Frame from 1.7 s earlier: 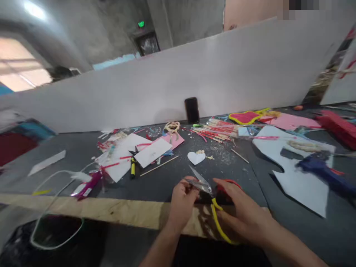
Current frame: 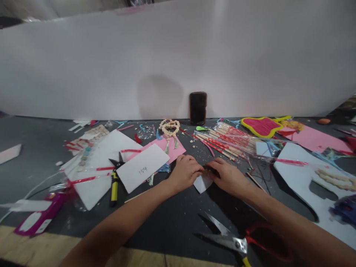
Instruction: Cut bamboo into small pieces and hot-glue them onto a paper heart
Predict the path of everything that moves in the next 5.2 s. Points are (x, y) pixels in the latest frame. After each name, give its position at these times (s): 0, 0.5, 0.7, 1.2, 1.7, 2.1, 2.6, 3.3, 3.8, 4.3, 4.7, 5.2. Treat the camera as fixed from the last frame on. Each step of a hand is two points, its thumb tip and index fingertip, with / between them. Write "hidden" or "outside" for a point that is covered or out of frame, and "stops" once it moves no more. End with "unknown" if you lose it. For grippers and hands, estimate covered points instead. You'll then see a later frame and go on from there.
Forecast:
left hand: (202, 173)/(204, 172) (199, 179)/(204, 174) (200, 183)/(204, 175) (200, 184)/(203, 174) (199, 180)/(203, 174) (199, 179)/(203, 174) (191, 172)/(195, 170) (199, 181)/(199, 175) (201, 184)/(202, 173) stops

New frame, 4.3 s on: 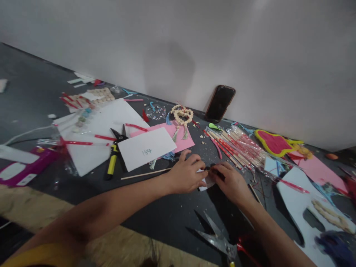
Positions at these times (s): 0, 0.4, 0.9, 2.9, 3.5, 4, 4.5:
scissors with red and yellow handles: (233, 251) (233, 251) (233, 251) (233, 251) (232, 255) (242, 255) (226, 257)
left hand: (205, 184)/(207, 174) (205, 184)/(206, 174) (206, 184)/(207, 175) (198, 186)/(204, 182) (186, 236)/(192, 228) (188, 240)/(186, 234) (222, 243)/(216, 236)
right hand: (214, 172)/(210, 171) (214, 172)/(210, 173) (214, 173)/(211, 173) outside outside/(239, 248) outside/(249, 249) outside/(237, 251)

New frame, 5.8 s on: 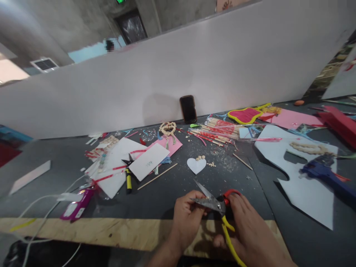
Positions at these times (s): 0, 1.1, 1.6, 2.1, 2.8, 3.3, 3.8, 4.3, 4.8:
left hand: (207, 198)/(208, 208) (204, 199)/(206, 200) (202, 204)/(204, 205) (205, 202)/(204, 202) (203, 202)/(206, 203) (206, 203)/(205, 205) (203, 198)/(205, 200) (203, 205)/(206, 210) (205, 200)/(207, 201)
right hand: (226, 225)/(222, 201) (224, 222)/(224, 205) (226, 219)/(222, 204) (220, 218)/(223, 205) (224, 225)/(215, 201) (218, 216)/(213, 197) (215, 213)/(213, 196) (214, 224)/(212, 196) (215, 212)/(214, 197)

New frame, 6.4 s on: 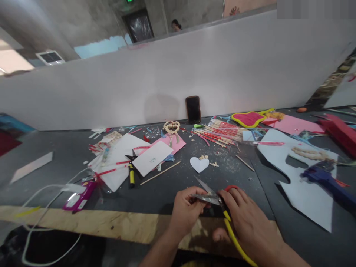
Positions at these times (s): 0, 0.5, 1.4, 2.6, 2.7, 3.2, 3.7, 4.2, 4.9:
scissors with red and yellow handles: (224, 203) (222, 204) (222, 204) (227, 208) (227, 206) (232, 197) (224, 191) stops
short bamboo piece: hidden hidden hidden (208, 189) (208, 188) (185, 175) (203, 186) (214, 197) (215, 207)
left hand: (207, 198)/(209, 201) (209, 195)/(208, 198) (209, 196)/(209, 200) (208, 190)/(208, 196) (208, 189)/(208, 195) (189, 177)/(189, 184) (202, 188)/(204, 188) (211, 196)/(214, 199) (211, 202)/(215, 211)
right hand: (218, 220)/(217, 195) (216, 209)/(214, 199) (217, 215)/(215, 197) (218, 206)/(220, 213) (218, 206)/(220, 212) (232, 205)/(227, 186) (236, 205)/(222, 186) (216, 196)/(214, 200) (215, 201)/(218, 208)

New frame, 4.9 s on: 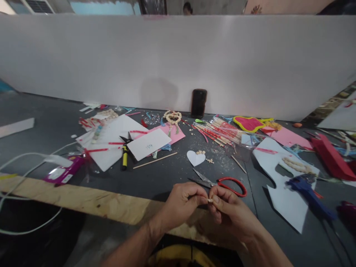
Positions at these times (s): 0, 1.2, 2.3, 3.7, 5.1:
scissors with red and yellow handles: (217, 188) (217, 188) (238, 192) (215, 200) (213, 198)
short bamboo piece: (210, 200) (196, 189) (193, 177) hidden hidden
left hand: (207, 196)/(209, 204) (193, 191)/(195, 191) (194, 177)/(193, 180) (202, 186)/(203, 190) (200, 194)/(202, 196)
right hand: (212, 195)/(212, 201) (222, 163)/(217, 163) (234, 203)/(226, 184) (215, 208)/(217, 195) (215, 210)/(215, 192)

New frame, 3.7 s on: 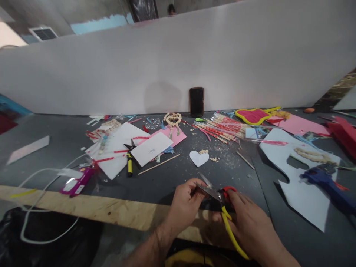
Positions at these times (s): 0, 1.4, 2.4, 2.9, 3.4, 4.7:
left hand: (206, 187)/(207, 191) (204, 196)/(206, 198) (203, 191)/(208, 192) stops
right hand: (222, 209)/(223, 195) (223, 211)/(221, 192) (220, 206)/(224, 194) (215, 214)/(214, 193) (214, 212)/(212, 188) (220, 207)/(222, 193)

